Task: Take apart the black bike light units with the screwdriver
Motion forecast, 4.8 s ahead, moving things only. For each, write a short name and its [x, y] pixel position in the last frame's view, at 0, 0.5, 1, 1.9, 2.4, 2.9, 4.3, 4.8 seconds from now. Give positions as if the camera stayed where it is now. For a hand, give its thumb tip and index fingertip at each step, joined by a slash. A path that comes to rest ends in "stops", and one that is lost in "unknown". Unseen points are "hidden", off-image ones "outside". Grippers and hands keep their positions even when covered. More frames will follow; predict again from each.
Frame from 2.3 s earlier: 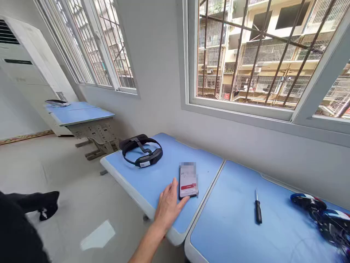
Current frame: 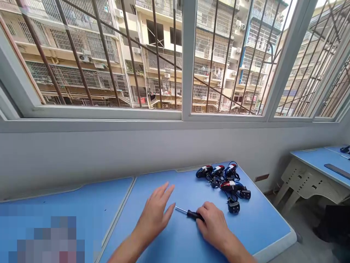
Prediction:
black-handled screwdriver: [190, 214] [192, 214] [193, 212] [195, 220] [196, 218] [196, 218] [205, 195] [196, 173]
black bike light with wired switch: [204, 172] [203, 170] [196, 173] [176, 198] [172, 198] [176, 201] stops
left hand: [143, 202]/[146, 186] [174, 176]/[176, 164] [165, 178]/[170, 169] [140, 212]/[147, 192] [139, 208]/[145, 195] [143, 207]/[148, 202] [150, 224]/[154, 201] [149, 223]/[153, 201]
right hand: [171, 218]/[166, 216] [175, 221]/[170, 218] [175, 220]/[170, 219] [176, 220]/[172, 217] [192, 209]/[187, 203] [179, 201]/[175, 196] [184, 210]/[183, 206] [175, 179]/[178, 171]

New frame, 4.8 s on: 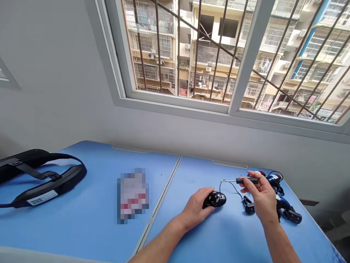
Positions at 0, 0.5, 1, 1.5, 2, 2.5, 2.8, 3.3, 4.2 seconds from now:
black-handled screwdriver: [241, 180] [234, 190] [228, 191] [226, 190] [224, 189] stops
black bike light with wired switch: [214, 199] [212, 201] [214, 207] [216, 207] [215, 208] stops
left hand: [182, 207]/[188, 189] [183, 204]/[186, 190] [181, 212]/[186, 185] [188, 204]/[193, 199] [188, 200]/[193, 201] [187, 211]/[192, 202] [188, 213]/[192, 203] [190, 215]/[192, 206] [191, 200]/[193, 208]
right hand: [217, 178]/[218, 171] [210, 183]/[210, 174] [202, 186]/[205, 175] [201, 189]/[204, 175] [198, 189]/[201, 174] [198, 187]/[199, 174] [199, 184]/[200, 172] [197, 184]/[195, 172] [196, 186]/[194, 175]

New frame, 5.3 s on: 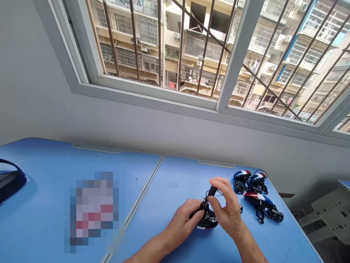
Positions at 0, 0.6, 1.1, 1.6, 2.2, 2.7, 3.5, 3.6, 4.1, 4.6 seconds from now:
black-handled screwdriver: [211, 194] [210, 193] [211, 193] [210, 193] [212, 191] [212, 192] [205, 188] [202, 185] [206, 188] [208, 189]
black bike light with wired switch: [204, 217] [204, 218] [204, 218] [204, 218] [204, 218] [205, 218] [200, 204] [197, 200] [199, 206] [200, 206]
left hand: [175, 208]/[177, 216] [175, 209]/[178, 215] [176, 208]/[178, 216] [176, 208]/[178, 215] [176, 208]/[178, 215] [175, 208]/[178, 215] [171, 200]/[173, 204] [168, 195]/[171, 200] [169, 201]/[174, 200] [169, 202]/[174, 202]
right hand: [183, 193]/[181, 181] [183, 193]/[182, 179] [181, 190]/[181, 178] [183, 194]/[180, 180] [183, 190]/[185, 173] [181, 193]/[180, 179] [179, 188]/[177, 175] [176, 186]/[174, 174] [179, 188]/[178, 174] [179, 188]/[178, 176]

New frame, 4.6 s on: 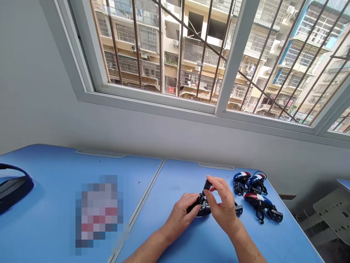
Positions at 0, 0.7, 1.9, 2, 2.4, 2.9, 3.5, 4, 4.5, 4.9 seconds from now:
right hand: [179, 188]/[177, 176] [181, 191]/[177, 181] [180, 193]/[178, 181] [179, 193]/[177, 182] [181, 191]/[180, 180] [180, 191]/[179, 178] [181, 192]/[179, 183] stops

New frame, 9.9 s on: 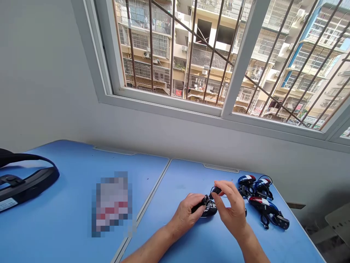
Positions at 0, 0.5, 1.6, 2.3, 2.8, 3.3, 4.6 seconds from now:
black-handled screwdriver: [214, 192] [214, 192] [220, 197] [216, 202] [215, 204] [214, 210] [213, 189]
black bike light with wired switch: [205, 207] [204, 206] [204, 204] [193, 192] [192, 190] [192, 189] [200, 205]
left hand: [174, 205]/[181, 204] [175, 204]/[181, 204] [172, 210]/[179, 202] [162, 195]/[170, 186] [162, 195]/[170, 191] [159, 192]/[169, 191] [174, 201]/[177, 200]
right hand: [187, 191]/[185, 182] [187, 192]/[184, 184] [192, 197]/[190, 189] [189, 203]/[186, 198] [189, 207]/[183, 199] [189, 211]/[181, 203] [183, 188]/[183, 182]

